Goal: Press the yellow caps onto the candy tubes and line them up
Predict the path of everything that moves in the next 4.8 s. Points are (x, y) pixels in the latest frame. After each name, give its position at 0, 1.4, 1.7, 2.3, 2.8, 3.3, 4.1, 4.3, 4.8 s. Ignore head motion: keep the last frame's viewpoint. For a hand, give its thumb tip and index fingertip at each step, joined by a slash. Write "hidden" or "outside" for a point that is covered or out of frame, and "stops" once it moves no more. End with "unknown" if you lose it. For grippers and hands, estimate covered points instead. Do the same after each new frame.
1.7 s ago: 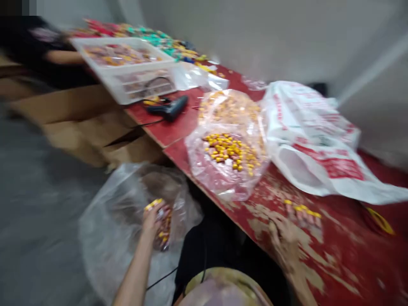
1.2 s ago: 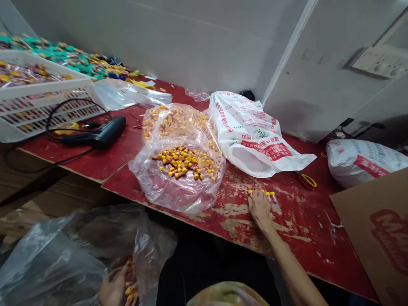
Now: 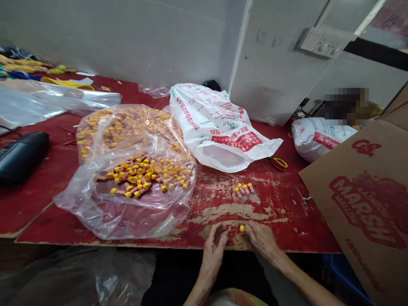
yellow-capped candy tube: (244, 230) (209, 232) (208, 232) (204, 238) (207, 232) (202, 236) (202, 235) (203, 235) hidden
yellow-capped candy tube: (238, 193) hidden (228, 223) (213, 239) (216, 238) (214, 237) (214, 241) (215, 240) hidden
yellow-capped candy tube: (242, 190) (242, 190) (242, 190) (235, 198) (231, 210) (226, 224) (217, 235) (218, 235) hidden
yellow-capped candy tube: (247, 190) (247, 190) (247, 190) (247, 190) (247, 190) (247, 190) (242, 207) hidden hidden
left hand: (228, 232)/(224, 224) (217, 228)/(212, 222) (214, 228)/(214, 222) (210, 230)/(211, 225) (215, 227)/(214, 221) (211, 233)/(210, 225) (210, 233)/(211, 221) (212, 232)/(213, 218) (211, 222)/(216, 220)
right hand: (246, 227)/(243, 231) (244, 219)/(246, 225) (232, 222)/(228, 224) (236, 199)/(235, 196) (252, 224)/(251, 229) (231, 224)/(227, 224) (241, 206)/(242, 209) (247, 213)/(250, 220) (242, 219)/(247, 219)

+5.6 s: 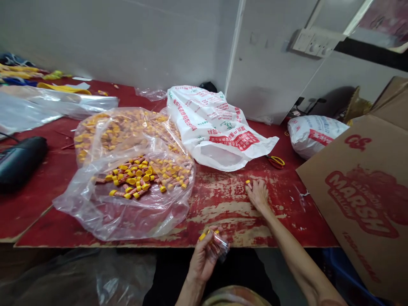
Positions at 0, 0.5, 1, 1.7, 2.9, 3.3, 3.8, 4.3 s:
left hand: (214, 231)/(214, 228) (213, 231)/(215, 228) (210, 229)/(215, 223) (169, 266)/(172, 242) (67, 287)/(60, 284) (162, 214)/(164, 209) (160, 216)/(164, 210) (161, 185)/(159, 187)
right hand: (249, 187)/(251, 184) (241, 213)/(247, 220) unknown

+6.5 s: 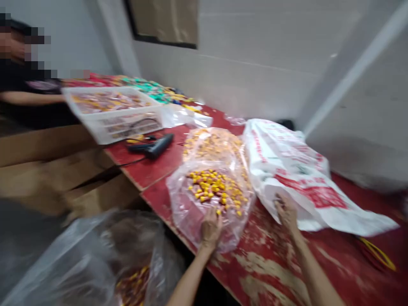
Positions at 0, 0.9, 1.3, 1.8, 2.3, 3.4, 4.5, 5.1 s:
yellow-capped candy tube: hidden (280, 280) (280, 281) (275, 280) (280, 250) (298, 239) stops
yellow-capped candy tube: hidden hidden hidden hidden hidden (213, 203) (275, 272) (264, 264)
left hand: (220, 216)/(224, 210) (274, 278)/(272, 272) (274, 282)/(274, 276) (270, 283)/(274, 275) (213, 210)/(215, 205) (214, 205)/(213, 203) (278, 280)/(270, 269) (268, 270)/(269, 259)
right hand: (276, 202)/(276, 198) (280, 273)/(274, 278) (279, 269)/(278, 284) (272, 266)/(272, 282) (279, 255)/(275, 245) unknown

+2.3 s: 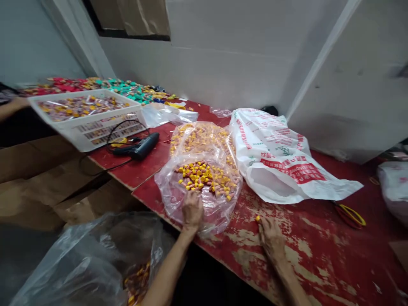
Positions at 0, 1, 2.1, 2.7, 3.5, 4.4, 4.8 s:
yellow-capped candy tube: (259, 221) (275, 209) stops
yellow-capped candy tube: hidden (199, 192) (256, 239) (248, 235) (257, 223) stops
yellow-capped candy tube: hidden hidden hidden hidden (215, 192) (232, 211) (245, 224)
left hand: (197, 198)/(200, 194) (199, 193)/(198, 192) (254, 243)/(249, 237) (247, 237)/(249, 229) (216, 192)/(214, 192) (227, 213)/(225, 209) (239, 225)/(240, 220)

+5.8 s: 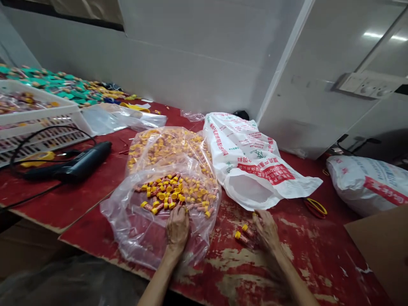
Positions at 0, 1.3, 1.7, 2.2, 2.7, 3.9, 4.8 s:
yellow-capped candy tube: hidden (185, 210) (180, 221) (233, 272) (239, 276) (238, 281) (244, 263)
left hand: (185, 212)/(188, 211) (186, 212)/(188, 209) (183, 227)/(178, 221) (230, 279)/(225, 267) (235, 286)/(232, 275) (233, 286)/(232, 276) (228, 270)/(228, 259)
right hand: (254, 215)/(252, 211) (256, 184)/(259, 183) (256, 226)/(254, 218) (250, 268)/(248, 253) (250, 275)/(247, 270) (253, 277)/(250, 286) (260, 261)/(258, 279)

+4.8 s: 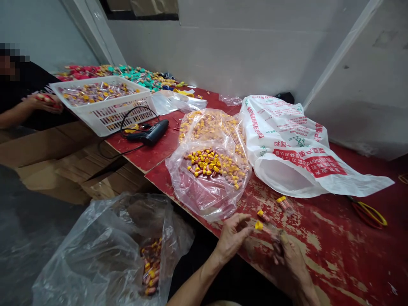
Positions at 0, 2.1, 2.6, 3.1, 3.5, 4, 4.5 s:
yellow-capped candy tube: (263, 228) hidden (265, 214) stops
yellow-capped candy tube: hidden (215, 180) (218, 180) (213, 177) (257, 225) (258, 234) (257, 234)
left hand: (249, 224)/(250, 217) (213, 183)/(214, 179) (216, 181)/(216, 178) (214, 182)/(210, 178) (251, 226)/(250, 221) (254, 234)/(253, 229) (252, 233)/(252, 229)

